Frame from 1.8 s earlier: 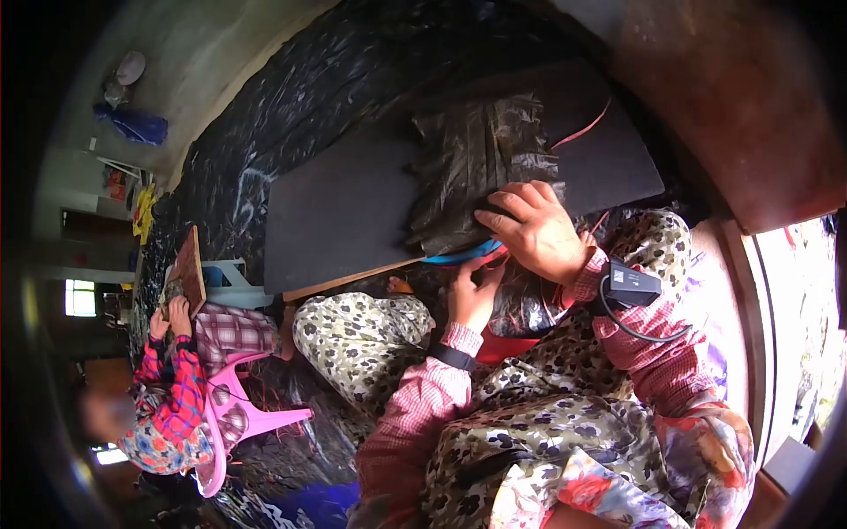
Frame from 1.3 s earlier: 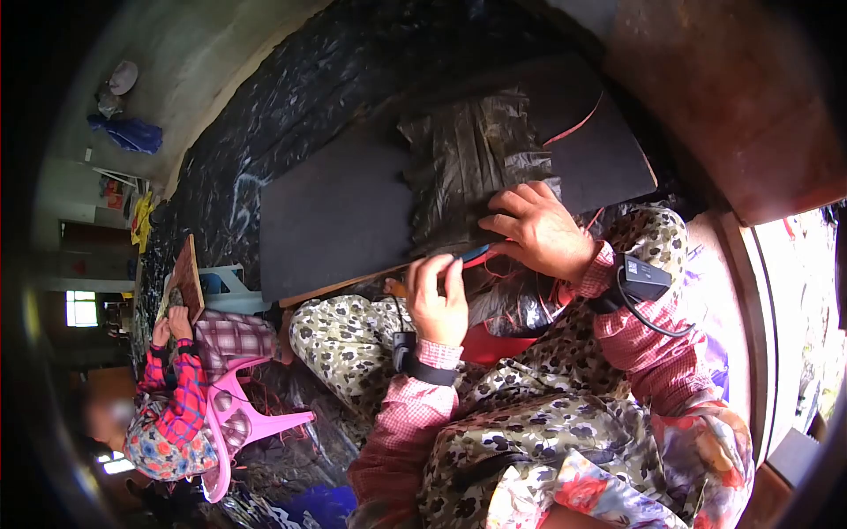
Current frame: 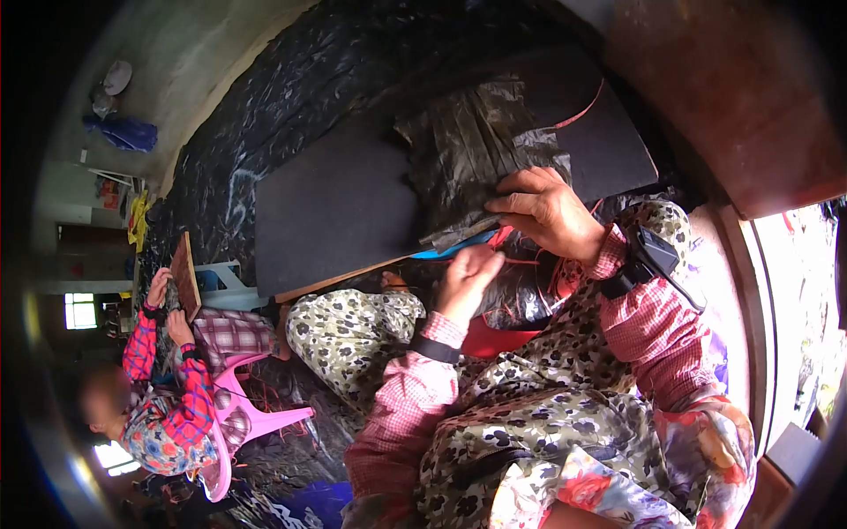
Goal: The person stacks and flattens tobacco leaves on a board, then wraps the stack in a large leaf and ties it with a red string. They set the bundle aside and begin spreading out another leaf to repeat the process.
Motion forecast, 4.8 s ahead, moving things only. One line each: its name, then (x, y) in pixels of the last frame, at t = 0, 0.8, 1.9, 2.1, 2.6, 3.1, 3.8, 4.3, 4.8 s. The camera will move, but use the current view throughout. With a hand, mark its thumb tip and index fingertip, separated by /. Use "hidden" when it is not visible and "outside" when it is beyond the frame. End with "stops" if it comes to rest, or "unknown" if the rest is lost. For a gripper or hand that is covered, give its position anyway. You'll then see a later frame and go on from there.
stack of dark leaves: (476, 159) (477, 154) (498, 184) stops
red string: (519, 262) (442, 299) (386, 217) (386, 217) (572, 83) (540, 77) (417, 170) (418, 154) (528, 64)
black board: (386, 193) (386, 193) (383, 179) (382, 180) (400, 139) stops
left hand: (495, 257)/(489, 246) (435, 231)/(446, 250) (354, 262)/(333, 232) (359, 280)/(335, 246) (415, 229)/(408, 220) (410, 232)/(408, 222) (390, 189)/(394, 185) (378, 161)/(379, 157) (500, 117)/(501, 115)
right hand: (507, 222)/(493, 208) (515, 208)/(503, 190) (635, 133)/(638, 142) (638, 137)/(642, 146) (557, 119)/(575, 119) (561, 112)/(561, 108) (558, 98)/(559, 100) (549, 88)/(547, 94) (530, 108)/(528, 113)

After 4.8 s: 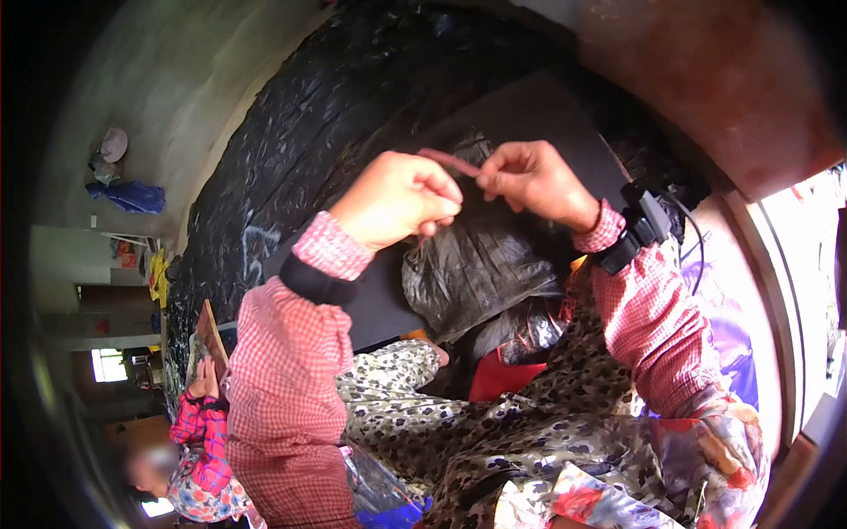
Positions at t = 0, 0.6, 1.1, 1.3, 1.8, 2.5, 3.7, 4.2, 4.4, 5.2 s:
red string: (457, 164) (478, 203) (393, 243) (365, 259) (537, 146) (500, 173) (503, 194) (507, 193) (514, 171) (480, 195)
left hand: (450, 207)/(452, 203) (458, 148)/(461, 150) (370, 192)/(378, 192) (305, 224)/(315, 219) (513, 172)/(508, 174) (493, 175)/(494, 181) (481, 194)/(482, 190) (491, 182)/(494, 177) (512, 188)/(513, 176) (469, 181)/(465, 174)
right hand: (484, 181)/(484, 184) (504, 164)/(493, 175) (518, 151)/(507, 156) (513, 158)/(504, 166) (511, 179)/(501, 184) (510, 180)/(503, 169) (551, 173)/(538, 161) (542, 158)/(535, 146) (518, 140)/(515, 132) (505, 194)/(504, 185)

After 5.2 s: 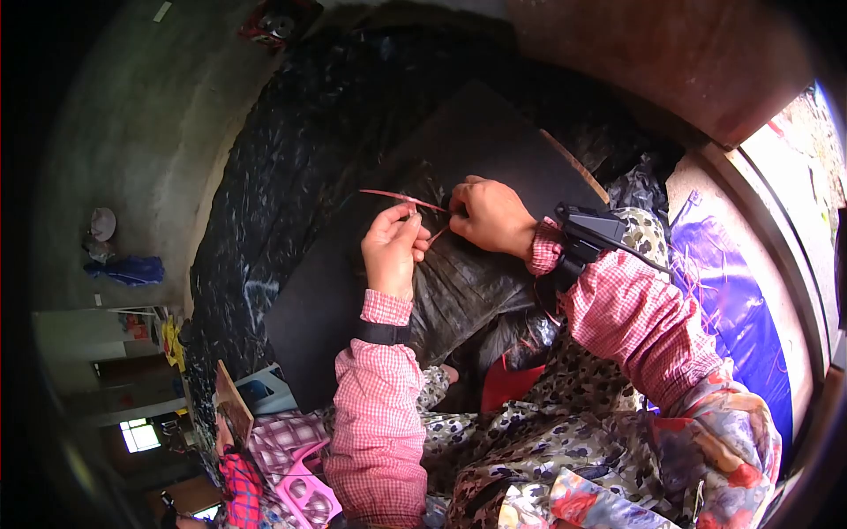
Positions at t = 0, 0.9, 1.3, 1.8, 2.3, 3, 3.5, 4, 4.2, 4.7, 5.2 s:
stack of dark leaves: (458, 275) (458, 275) (458, 275) (458, 275) (458, 275) (423, 271) (413, 287) (417, 286) (418, 283) (420, 283) (425, 278)
red string: (437, 222) (437, 222) (438, 215) (440, 248) (434, 231) (422, 261) stops
left hand: (417, 215)/(414, 208) (429, 207)/(430, 205) (435, 237)/(440, 231) (430, 238)/(435, 243) (427, 233)/(433, 230) (429, 303)/(408, 269) (396, 298)/(390, 302) (385, 296)/(385, 286) (380, 300)/(383, 294) (399, 299)/(396, 289) (414, 298)/(403, 277)
right hand: (456, 218)/(455, 209) (436, 236)/(438, 239) (434, 228)/(436, 236) (444, 240)/(439, 231) (446, 227)/(448, 221) (458, 257)/(441, 245) (464, 245)/(457, 230) (471, 242)/(458, 230) (472, 243)/(458, 232) (452, 245)/(442, 235) (446, 222)/(455, 210)

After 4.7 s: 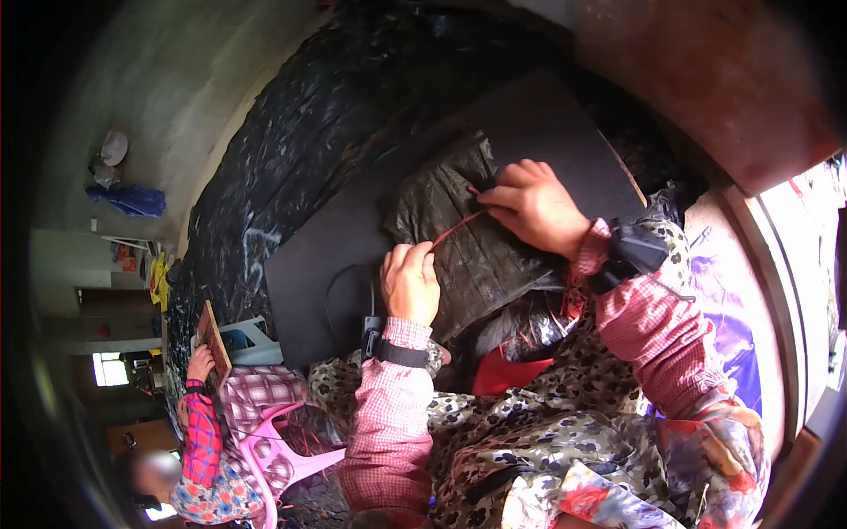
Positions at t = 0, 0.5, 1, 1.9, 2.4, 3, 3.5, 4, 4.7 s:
left hand: (429, 257)/(427, 246) (449, 257)/(441, 233) (454, 266)/(448, 241) (421, 264)/(417, 267) (429, 238)/(407, 208) (425, 241)/(399, 201) (447, 298)/(426, 262) (446, 315)/(434, 288) (424, 213)/(404, 177)
right hand: (501, 209)/(493, 198) (497, 187)/(506, 178) (511, 202)/(516, 192) (498, 215)/(488, 204) (481, 200)/(471, 178) (513, 184)/(510, 153) (531, 227)/(521, 204) (511, 260)/(503, 240) (476, 201)/(472, 164)

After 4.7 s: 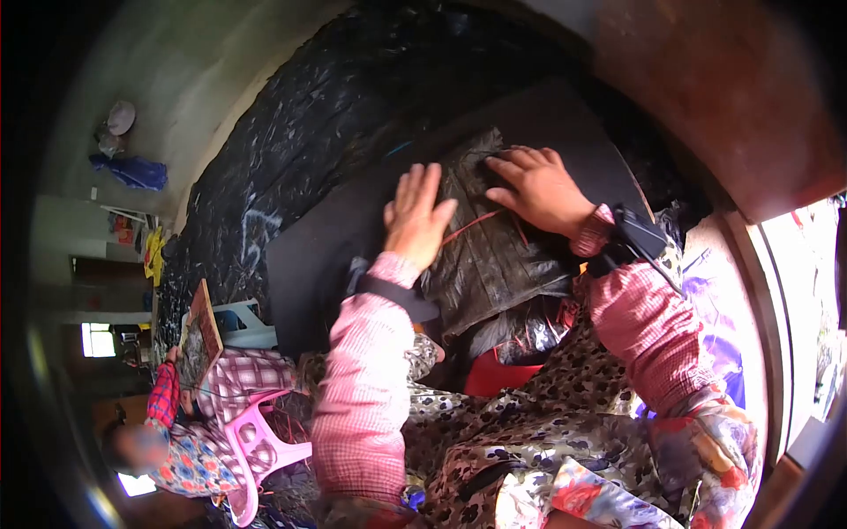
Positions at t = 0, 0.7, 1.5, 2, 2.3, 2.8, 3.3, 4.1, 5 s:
stack of dark leaves: (482, 238) (478, 213) (478, 213) (478, 213) (388, 304) outside (458, 508) (466, 457) (453, 472)
red string: (479, 220) (479, 220) (479, 220) (479, 220) (412, 362) (330, 524) (473, 497) (466, 453) (460, 467)
left hand: (440, 207)/(424, 171) (269, 444)/(268, 433) (470, 346)/(482, 329) (423, 320)/(428, 306) (324, 399)/(328, 392) outside/(303, 528) (438, 511)/(439, 503) (455, 479)/(446, 475) (486, 458)/(473, 458)
right hand: (493, 200)/(492, 165) (510, 343)/(502, 335) (503, 287)/(486, 295) (452, 325)/(438, 325) (401, 423)/(395, 414) (469, 375)/(468, 368) (478, 363)/(478, 356) (490, 371)/(495, 365) (497, 365)/(501, 356)

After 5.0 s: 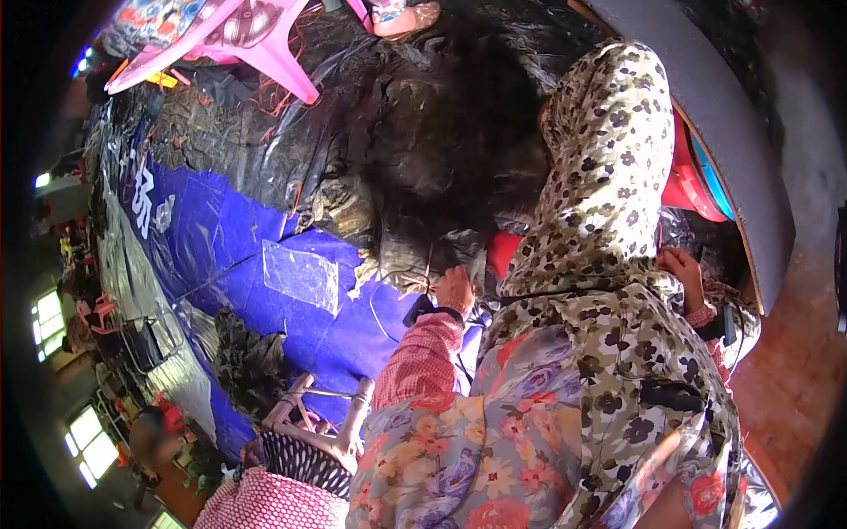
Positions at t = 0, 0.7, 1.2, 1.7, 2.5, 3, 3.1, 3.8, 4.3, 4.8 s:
long dark leaf: hidden hidden (464, 91) (483, 144) outside outside outside hidden (797, 192) (767, 194)
left hand: (469, 284)/(457, 269) (341, 231)/(341, 230) (471, 119)/(471, 119) (505, 164)/(496, 160) outside outside outside unknown
right hand: (667, 253)/(661, 249) (664, 247)/(657, 244) (666, 260)/(659, 261) (668, 267)/(662, 268) (669, 244)/(661, 241) (674, 243)/(668, 240) (674, 244)/(669, 241) (687, 244)/(676, 251) (747, 258)/(737, 246) (763, 255)/(760, 254)

